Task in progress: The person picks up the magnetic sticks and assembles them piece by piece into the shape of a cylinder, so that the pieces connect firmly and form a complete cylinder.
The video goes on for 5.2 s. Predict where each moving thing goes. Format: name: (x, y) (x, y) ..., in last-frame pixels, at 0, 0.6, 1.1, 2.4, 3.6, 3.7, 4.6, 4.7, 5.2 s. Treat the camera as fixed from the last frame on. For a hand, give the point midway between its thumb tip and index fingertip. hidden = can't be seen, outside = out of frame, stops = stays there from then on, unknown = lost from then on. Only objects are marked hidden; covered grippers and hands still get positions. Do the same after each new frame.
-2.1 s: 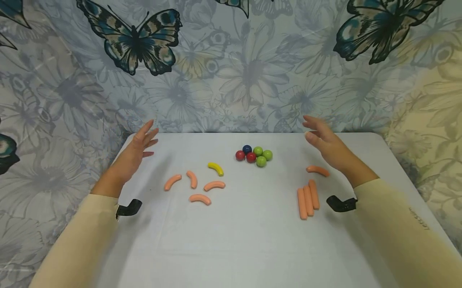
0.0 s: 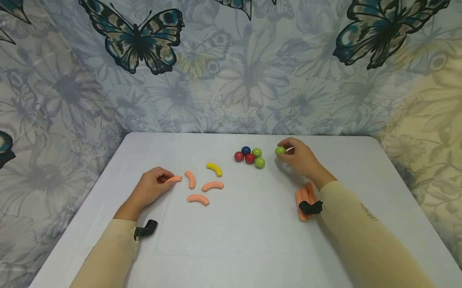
green magnetic ball: (280, 150) (284, 165) (275, 184) (263, 197) (272, 202) (273, 202) (277, 212) stops
curved pink magnetic stick: (173, 180) (184, 174) (221, 183) (249, 195) (256, 197) (260, 193) (268, 195) (268, 195) (271, 193)
left hand: (181, 180) (193, 175) (231, 186) (256, 197) (236, 150) (237, 148) (248, 153) (248, 154) (249, 158)
right hand: (285, 151) (288, 165) (278, 184) (266, 199) (273, 200) (272, 199) (275, 195) stops

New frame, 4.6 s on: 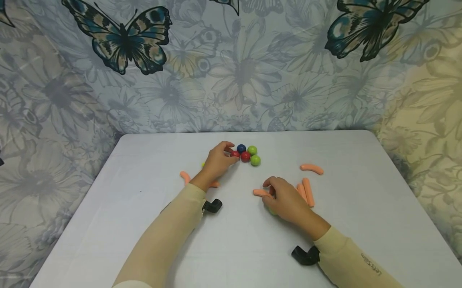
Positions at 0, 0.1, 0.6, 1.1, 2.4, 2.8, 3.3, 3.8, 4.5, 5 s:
red magnetic ball: (235, 154) (235, 154) (235, 156) (240, 179) (249, 187) (250, 188) (252, 188) (252, 188) (257, 185) (258, 184)
curved yellow magnetic stick: (204, 165) (204, 165) (204, 165) (204, 165) (204, 165) (204, 165) (204, 165) (204, 165) (210, 174) (210, 171)
left hand: (243, 151) (243, 152) (244, 156) (249, 178) (253, 184) (234, 164) (213, 150) (210, 152) (220, 173) (222, 167)

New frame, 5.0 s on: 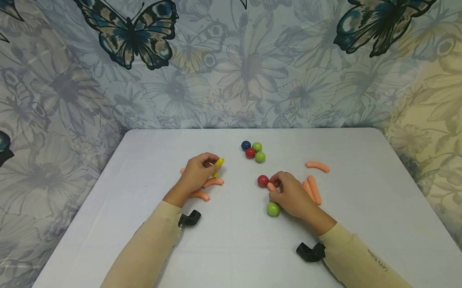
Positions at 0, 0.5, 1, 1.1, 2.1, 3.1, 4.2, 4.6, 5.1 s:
green magnetic ball: (273, 209) (273, 209) (273, 208) (273, 209) (270, 217) (264, 220) stops
curved pink magnetic stick: (273, 189) (273, 188) (273, 189) (273, 188) (275, 204) (277, 215) stops
red magnetic ball: (263, 181) (263, 181) (263, 181) (262, 181) (265, 186) (276, 192) (279, 190) (279, 190) hidden
curved yellow magnetic stick: (218, 165) (237, 176) (244, 183) (244, 183) (252, 183) (267, 183) (269, 180) (269, 180) (273, 183)
left hand: (227, 164) (245, 176) (252, 185) (252, 185) (251, 183) (236, 156) (267, 140) (273, 154) (269, 165)

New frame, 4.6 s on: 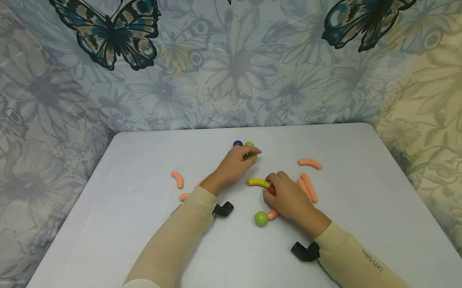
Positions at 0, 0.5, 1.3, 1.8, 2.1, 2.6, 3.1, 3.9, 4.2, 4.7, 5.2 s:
green magnetic ball: (261, 218) (261, 220) (261, 221) (259, 224) (259, 223) (252, 226) (244, 224) (244, 225) (245, 224) (245, 225) (243, 219)
curved pink magnetic stick: (273, 214) (274, 216) (274, 217) (273, 219) (273, 218) (270, 222) (264, 225) stops
red magnetic ball: (272, 190) hidden hidden hidden hidden (273, 207) stops
curved yellow magnetic stick: (259, 182) (263, 184) (266, 183) (264, 185) (264, 185) (263, 188) (267, 187) (266, 186) (266, 187) (264, 187) (269, 187)
green magnetic ball: (253, 157) (252, 164) (244, 181) (246, 185) (246, 186) (248, 187) (256, 182) (254, 183) (253, 183) (251, 185) (257, 182)
curved pink magnetic stick: (201, 185) (201, 185) (201, 185) (201, 185) (201, 185) (201, 185) (209, 182) (219, 184) (224, 187) (238, 189) (242, 186)
left hand: (265, 154) (261, 164) (258, 179) (258, 182) (248, 170) (212, 157) (217, 176) (230, 183) (236, 186) (248, 188) (244, 197)

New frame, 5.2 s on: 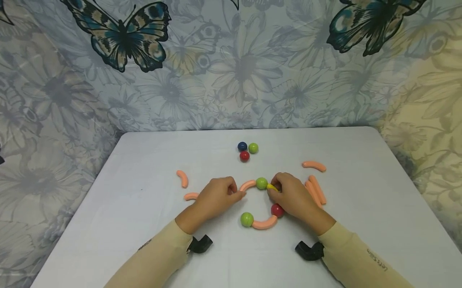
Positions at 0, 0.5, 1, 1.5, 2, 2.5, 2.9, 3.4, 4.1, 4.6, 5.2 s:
green magnetic ball: (247, 219) (239, 198) (239, 190) (242, 190) (244, 192) (239, 188) (236, 187) (237, 189) (237, 190) (236, 190) hidden
curved pink magnetic stick: (266, 224) (250, 215) (243, 210) (243, 210) (244, 212) (240, 208) (237, 207) (238, 210) stops
red magnetic ball: (277, 210) (267, 215) (258, 216) (258, 218) (258, 221) (254, 216) stops
curved yellow magnetic stick: (273, 188) (276, 207) (271, 210) (270, 213) (271, 216) (269, 210) (265, 207) (264, 209) (264, 209) (264, 209) (267, 206)
green magnetic ball: (261, 183) (272, 185) (271, 189) (269, 190) (272, 192) (268, 189) stops
curved pink magnetic stick: (247, 185) (256, 180) (256, 182) (255, 183) (258, 186) (253, 182) (250, 180) (251, 183) (250, 183) (250, 183) (254, 183)
left hand: (248, 197) (246, 204) (248, 193) (252, 193) (254, 193) (249, 190) (248, 185) (251, 191) (250, 193) (251, 192) (262, 207)
right hand: (277, 189) (276, 186) (270, 187) (268, 188) (269, 189) (268, 185) (267, 186) (264, 190) (264, 191) (265, 191) (311, 172)

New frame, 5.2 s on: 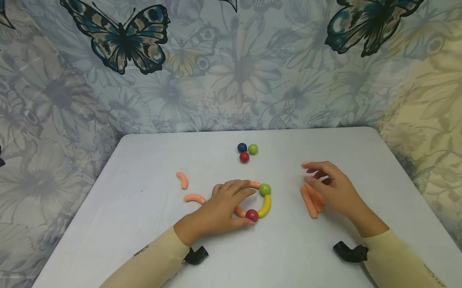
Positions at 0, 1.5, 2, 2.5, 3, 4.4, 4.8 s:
straight pink magnetic stick: hidden (322, 176) (302, 170) (270, 162) (263, 171) stops
left hand: (262, 208) (245, 191) (244, 190) (242, 186) stops
right hand: (311, 172) (326, 173) (308, 164) (277, 158) (269, 167) (275, 163) (290, 160)

